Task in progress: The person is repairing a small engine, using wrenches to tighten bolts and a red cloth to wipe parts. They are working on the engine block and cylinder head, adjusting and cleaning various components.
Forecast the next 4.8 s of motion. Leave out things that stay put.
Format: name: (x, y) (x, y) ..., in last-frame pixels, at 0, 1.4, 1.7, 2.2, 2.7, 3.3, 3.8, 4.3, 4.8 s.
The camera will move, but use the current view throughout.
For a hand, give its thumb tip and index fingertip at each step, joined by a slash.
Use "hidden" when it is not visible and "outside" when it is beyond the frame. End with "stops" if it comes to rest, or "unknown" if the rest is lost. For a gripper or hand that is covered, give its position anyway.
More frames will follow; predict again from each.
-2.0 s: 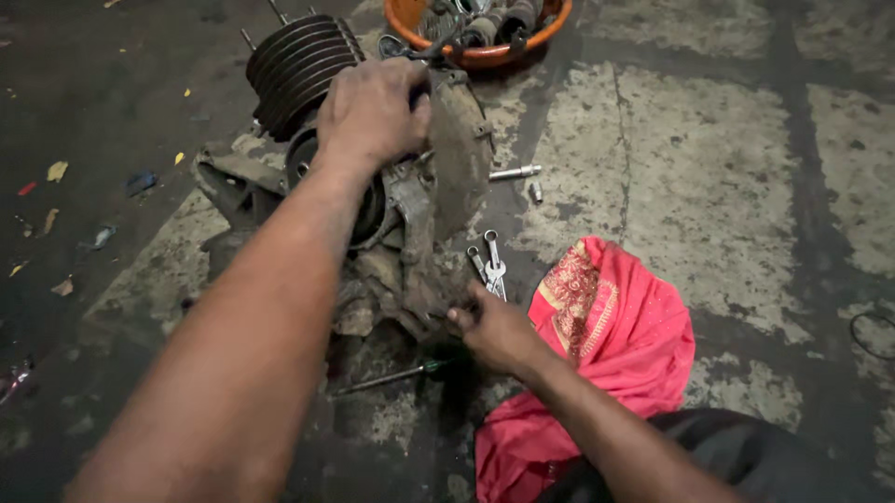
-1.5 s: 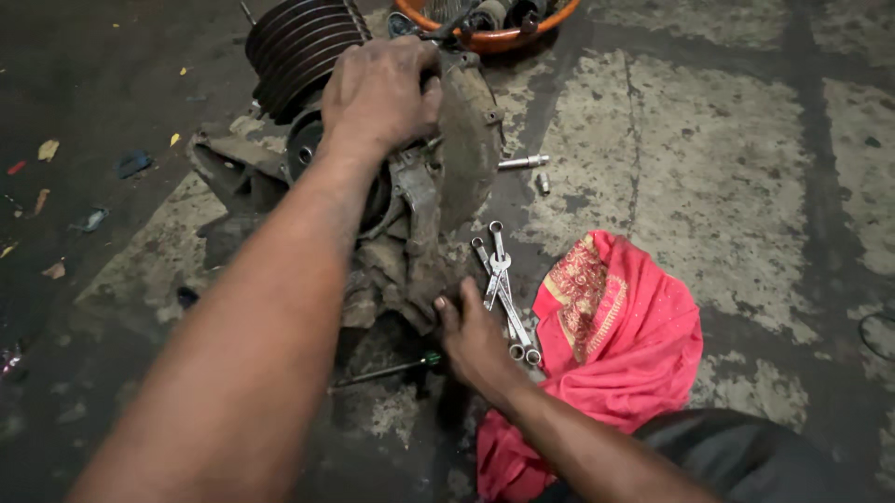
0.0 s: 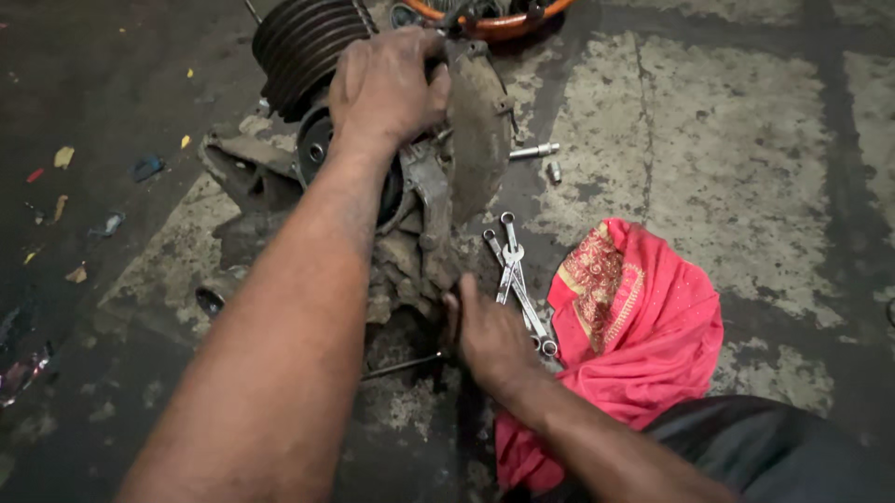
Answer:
flat metal scraper blade: (449, 324) (467, 226) (461, 236) (462, 238) (471, 227) (477, 224) (486, 227) (447, 250) hidden
left hand: (446, 70)/(438, 49) (442, 72)/(435, 49) (443, 65)/(435, 40) (446, 71)/(436, 47) (439, 80)/(433, 55) (442, 76)/(433, 55) (439, 80)/(425, 56) (437, 85)/(422, 62) (436, 80)/(425, 51)
right hand: (448, 301)/(465, 283) (488, 216)/(484, 211) (483, 222)/(475, 214) (472, 229)/(466, 224) (489, 222)/(483, 221) (491, 228)/(483, 221) (486, 229)/(483, 210) (461, 252)/(455, 234) (449, 246)/(449, 231)

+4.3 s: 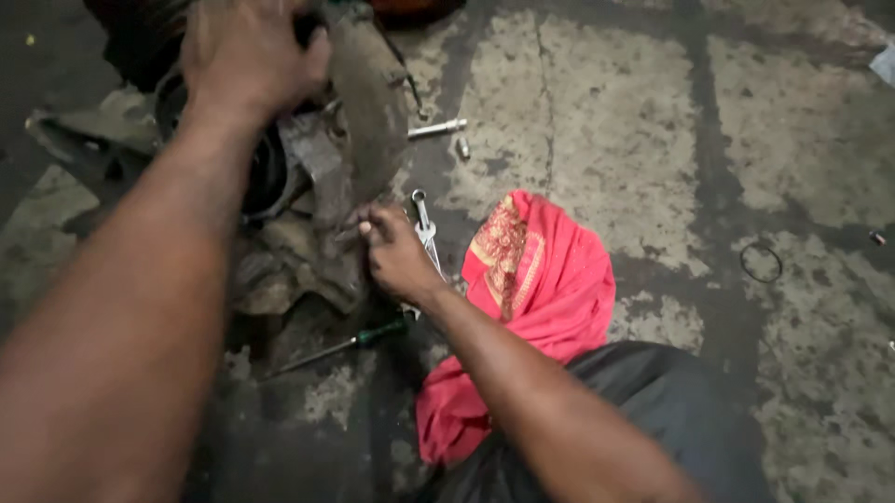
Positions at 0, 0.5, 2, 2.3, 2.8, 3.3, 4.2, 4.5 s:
flat metal scraper blade: (357, 228) hidden (363, 204) (352, 209) (346, 222) (354, 200) (342, 216) (334, 219)
left hand: (323, 40)/(304, 12) (321, 34)/outside (315, 20)/outside (317, 23)/outside (316, 19)/outside (319, 19)/outside stops
right hand: (372, 229)/(364, 210) (359, 223)/(359, 207) (378, 192)/(374, 192) (364, 200)/(366, 194) (362, 226)/(357, 213) (376, 205)/(381, 202) (366, 211)/(369, 213) (363, 214)/(366, 216)

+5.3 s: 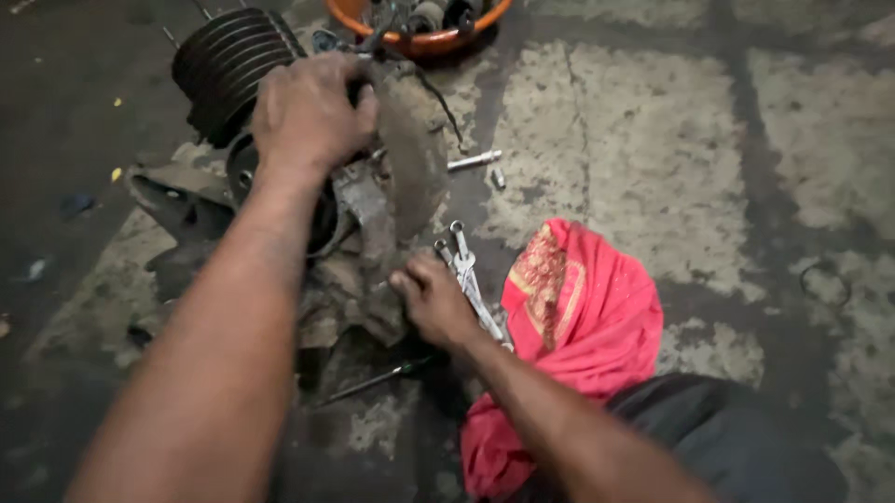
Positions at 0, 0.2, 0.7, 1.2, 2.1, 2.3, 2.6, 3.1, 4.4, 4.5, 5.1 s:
flat metal scraper blade: (392, 284) (420, 257) (411, 262) (400, 266) (435, 265) (497, 378) stops
silver open-end wrench: (463, 277) (463, 277) (463, 277) (463, 277) (463, 277) (463, 277) (460, 304) (476, 294) (520, 295) (328, 349) (494, 316)
right hand: (408, 274)/(422, 278) (414, 262)/(413, 269) (421, 261)/(421, 263) (413, 261)/(422, 263) (449, 276)/(449, 265) (467, 308)/(480, 300) (459, 282)/(484, 255) (497, 297)/(501, 295) (454, 336)/(454, 326) (381, 379)/(375, 377) (459, 339)/(454, 330)

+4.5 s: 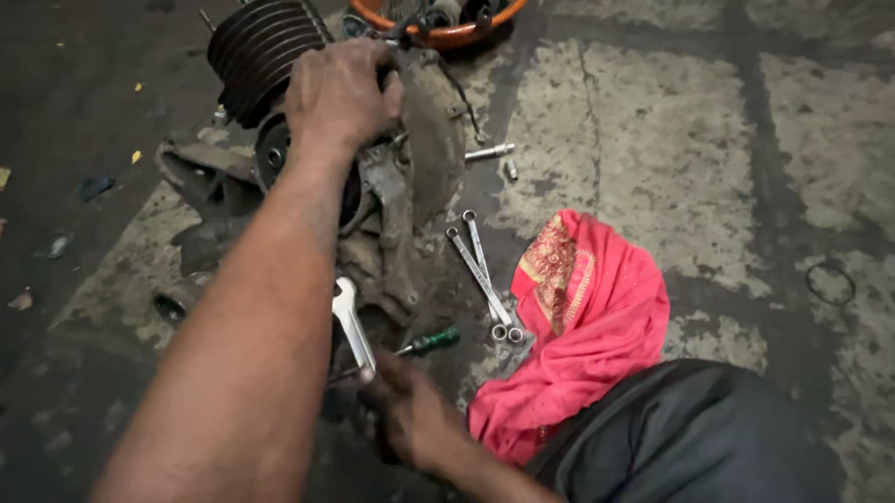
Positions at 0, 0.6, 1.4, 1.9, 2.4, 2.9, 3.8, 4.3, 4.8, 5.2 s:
flat metal scraper blade: (515, 361) (515, 361) (515, 361) (484, 333) (454, 307) (426, 283) (401, 277) (421, 246) (398, 272) (416, 244)
silver open-end wrench: (352, 327) (509, 302) (521, 241) (545, 266) stops
red cloth with gold pattern: (587, 324) (587, 324) (561, 355) (595, 317) stops
left hand: (397, 81)/(387, 63) (394, 86)/(384, 68) (397, 85)/(376, 69) (404, 80)/(374, 70) (396, 92)/(373, 72) (377, 80)/(367, 56) (389, 79)/(377, 62) (392, 84)/(382, 63) stops
right hand: (400, 359)/(393, 358) (474, 324)/(469, 317) (535, 280)/(541, 272) (508, 353)/(523, 333) (509, 337)/(523, 315) (443, 279)/(444, 278) (402, 276)/(408, 272) (423, 246)/(427, 244) (400, 261)/(409, 260) (418, 243)/(428, 245)

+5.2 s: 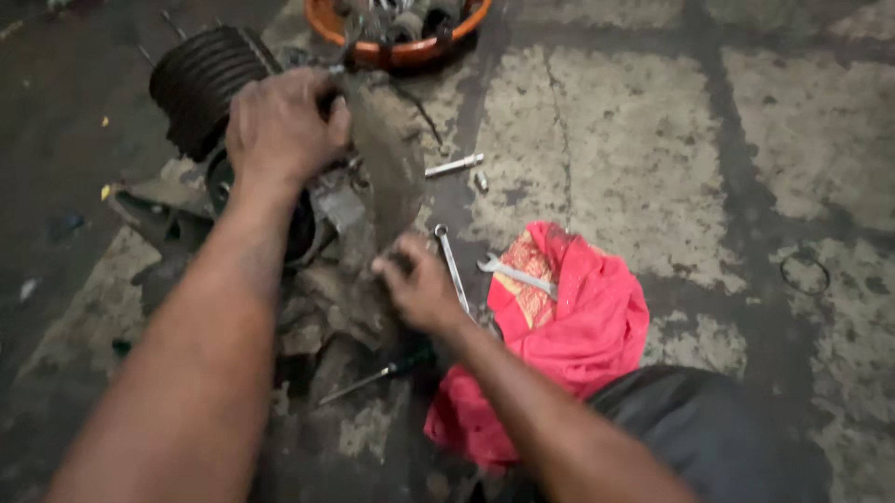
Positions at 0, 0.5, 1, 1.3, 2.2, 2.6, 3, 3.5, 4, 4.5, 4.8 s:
flat metal scraper blade: (383, 265) (380, 273) (393, 263) (379, 286) (403, 289) (388, 297) (391, 297) (406, 294) (417, 291) (418, 303) (407, 316)
right hand: (388, 264)/(399, 264) (386, 268)/(393, 271) (395, 262)/(404, 264) (380, 279)/(393, 277) (381, 291)/(400, 278) (384, 293)/(402, 284) (385, 296)/(401, 288) (384, 298)/(400, 290) (406, 291)/(420, 280) (409, 305)/(418, 296) (409, 295)/(411, 282)

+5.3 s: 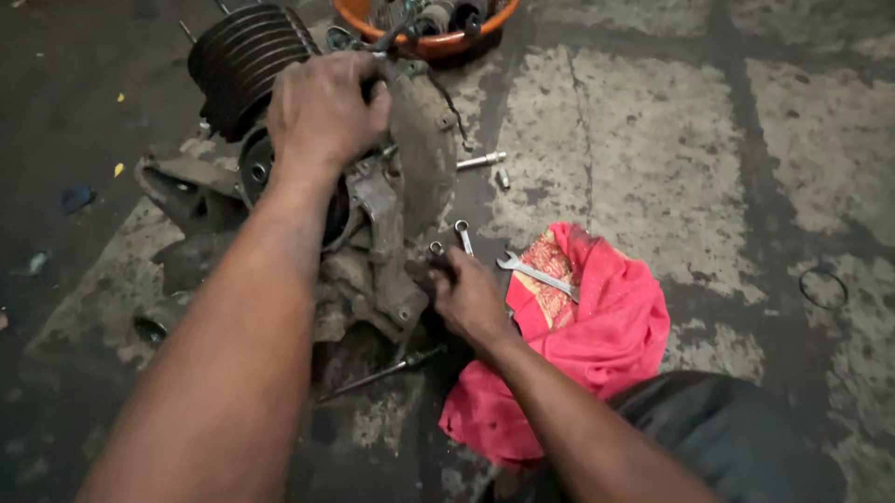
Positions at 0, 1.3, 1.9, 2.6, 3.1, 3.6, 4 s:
flat metal scraper blade: (428, 291) (459, 282) (434, 284) (421, 296) (431, 289) (419, 294) (419, 294)
right hand: (430, 274)/(433, 257) (459, 275)/(466, 256) (438, 283)/(439, 279) (424, 297)/(424, 295) stops

